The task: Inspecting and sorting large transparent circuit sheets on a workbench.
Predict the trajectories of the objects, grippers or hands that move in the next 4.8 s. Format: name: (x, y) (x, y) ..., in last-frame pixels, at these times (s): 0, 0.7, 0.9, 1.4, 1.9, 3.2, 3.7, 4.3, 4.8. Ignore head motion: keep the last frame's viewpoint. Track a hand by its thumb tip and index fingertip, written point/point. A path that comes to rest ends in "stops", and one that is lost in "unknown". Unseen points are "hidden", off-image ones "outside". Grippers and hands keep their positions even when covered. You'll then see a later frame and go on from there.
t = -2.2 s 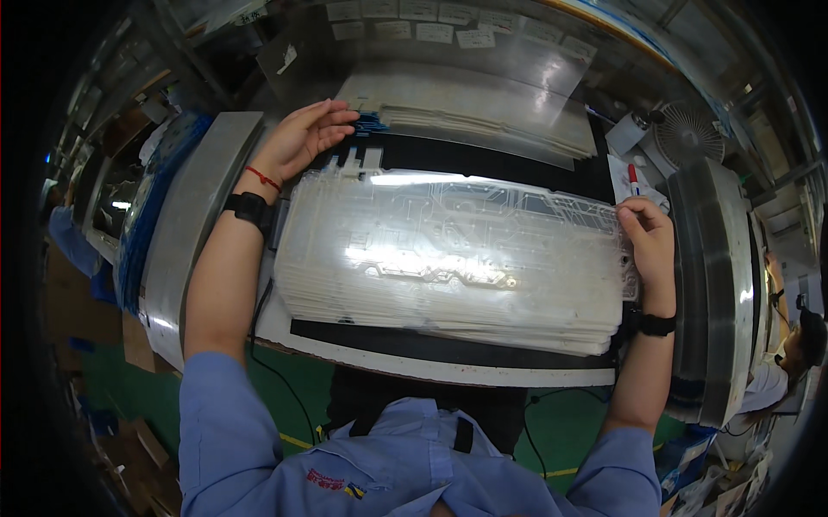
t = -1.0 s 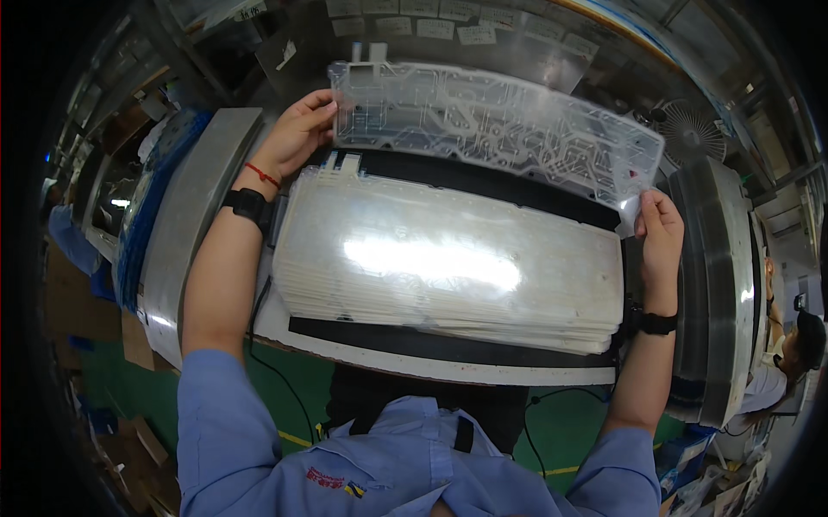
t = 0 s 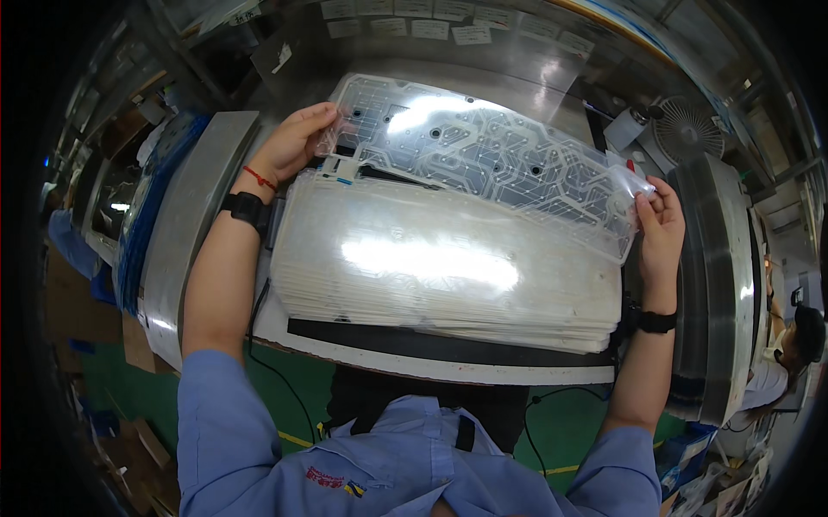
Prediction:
transparent circuit sheet: (492, 156) (486, 126) (486, 147) (484, 152) (484, 133) (502, 169) (492, 175) (479, 179) (478, 177)
left hand: (333, 109)/(348, 113) (322, 104)/(333, 102) (325, 106)/(331, 103) (318, 107)/(336, 92) (281, 66)/(304, 47) (496, 228)/(491, 219) (498, 271)/(497, 263) (481, 408)/(497, 412) (464, 419)/(478, 414)
right hand: (643, 196)/(645, 178) (641, 201)/(640, 191) (644, 207)/(642, 201) (635, 199)/(633, 180) (644, 201)/(639, 180) (632, 203)/(622, 181) stops

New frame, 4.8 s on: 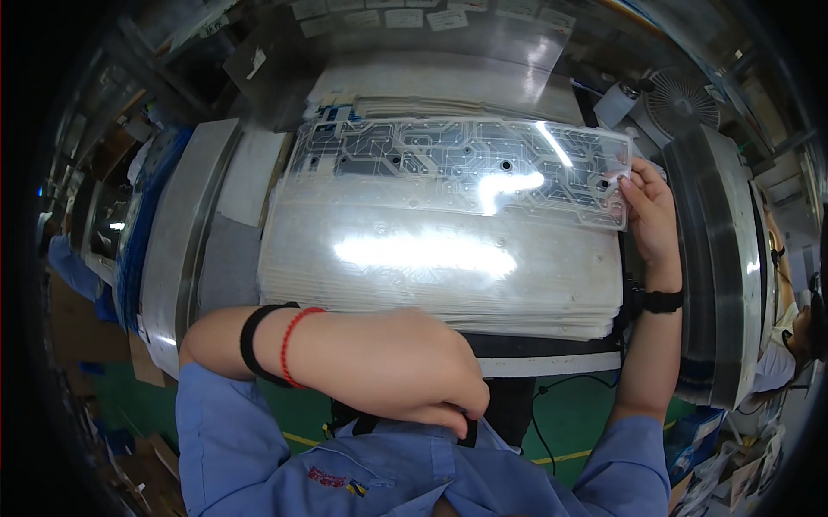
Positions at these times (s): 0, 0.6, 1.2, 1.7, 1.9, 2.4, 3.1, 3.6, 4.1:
transparent circuit sheet: (463, 164) (477, 134) (457, 135) (460, 120) (442, 78) stops
transparent circuit sheet: (448, 233) (448, 233) (448, 233) (448, 233) (448, 233) (451, 228) (469, 199) (464, 187) (462, 174)
left hand: (457, 419)/(472, 412) (305, 100)/(315, 112) (302, 92)/(319, 92) (307, 104)/(320, 103) (294, 95)/(308, 91) (297, 100)/(312, 96) (321, 125)/(331, 118) (307, 116)/(311, 104) (299, 97)/(315, 91)
right hand: (626, 177)/(618, 159) (647, 167)/(637, 164) (645, 170)/(634, 164) (628, 176)/(635, 147) (618, 181)/(617, 155) (587, 229)/(584, 210) (610, 191)/(607, 179) (604, 198)/(600, 183) (612, 190)/(609, 184)

